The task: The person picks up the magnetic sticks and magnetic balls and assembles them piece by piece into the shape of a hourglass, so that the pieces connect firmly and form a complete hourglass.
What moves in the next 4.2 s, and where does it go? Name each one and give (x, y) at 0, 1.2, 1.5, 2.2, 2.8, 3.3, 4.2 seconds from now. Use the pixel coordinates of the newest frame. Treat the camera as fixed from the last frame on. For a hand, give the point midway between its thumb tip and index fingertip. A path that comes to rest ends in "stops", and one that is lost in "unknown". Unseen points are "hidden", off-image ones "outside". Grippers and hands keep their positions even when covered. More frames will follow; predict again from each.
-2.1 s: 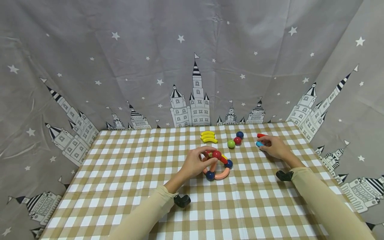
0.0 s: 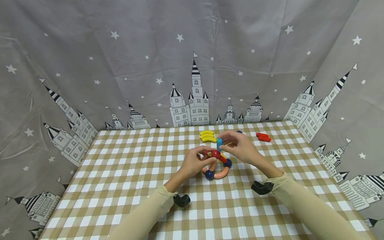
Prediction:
right hand: (211, 142) (215, 143) (231, 139) (254, 135) (255, 137) (252, 140) (250, 138)

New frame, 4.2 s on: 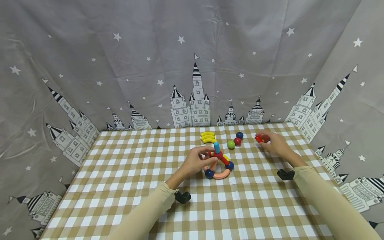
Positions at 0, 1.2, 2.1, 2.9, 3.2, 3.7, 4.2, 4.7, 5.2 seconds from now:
red magnetic stick: (259, 139) (241, 141) (224, 148) (224, 148) (224, 148) (224, 148) (224, 148) (224, 148) (225, 152)
right hand: (250, 139) (233, 140) (218, 147) (218, 147) (225, 145) (233, 143) (235, 136) stops

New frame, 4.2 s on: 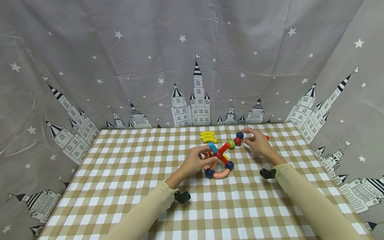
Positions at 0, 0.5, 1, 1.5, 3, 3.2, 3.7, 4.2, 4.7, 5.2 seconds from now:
dark blue magnetic ball: (240, 135) (240, 135) (240, 135) (240, 134) (248, 138) (246, 140) (238, 142) (232, 145) stops
right hand: (235, 136) (235, 135) (233, 134) (233, 134) (240, 138) (238, 139) (230, 142) (224, 144) (223, 145) (218, 153)

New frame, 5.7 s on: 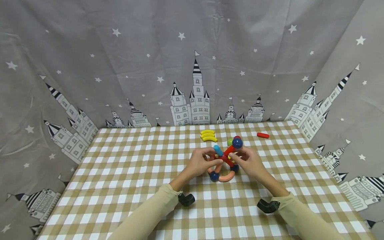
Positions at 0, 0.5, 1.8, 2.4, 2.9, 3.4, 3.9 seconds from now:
magnetic hourglass assembly with peach ring base: (223, 168) (228, 167) (227, 167) (228, 166) (228, 166) (231, 166) (232, 167)
light blue magnetic stick: (218, 151) (225, 150) (231, 150) stops
red magnetic stick: (229, 151) (235, 150) (235, 150) (235, 150) (235, 150) (240, 151) (240, 151)
dark blue magnetic ball: (237, 143) (244, 143) (248, 142) stops
left hand: (215, 157) (220, 157) (199, 144) (210, 137) (221, 139) (227, 142) (228, 144)
right hand: (221, 152) (225, 152) (226, 151) (227, 150) (227, 151) (231, 151) (232, 151)

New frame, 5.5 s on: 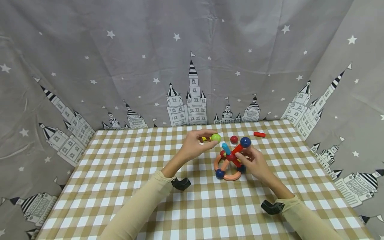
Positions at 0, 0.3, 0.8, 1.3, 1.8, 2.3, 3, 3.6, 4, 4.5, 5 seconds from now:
green magnetic ball: (215, 139) (219, 141) (222, 142) stops
left hand: (210, 138) (214, 140) (216, 141) (219, 142) (219, 142) (218, 141) (203, 136) (202, 136) (203, 137) (204, 138) (205, 141)

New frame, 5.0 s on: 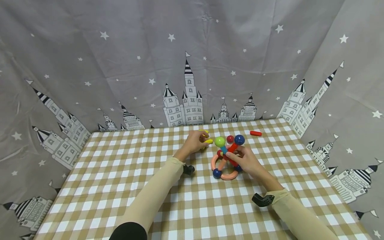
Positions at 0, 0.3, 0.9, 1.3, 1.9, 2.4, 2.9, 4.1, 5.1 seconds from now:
dark blue magnetic ball: (239, 140) (239, 140) (239, 140) (239, 140) (239, 140) (239, 140) (239, 140) (237, 137) (232, 133)
yellow curved magnetic stick: (208, 141) (207, 144) (210, 136) (215, 131) (218, 128) (220, 129) (221, 131) (222, 133) (221, 136)
left hand: (202, 141) (201, 144) (204, 137) (211, 130) (214, 127) (213, 129) (213, 130) (213, 132) (212, 135)
right hand: (218, 150) (219, 150) (218, 150) (218, 150) (218, 149) (218, 149) (218, 150) (225, 143) (223, 142)

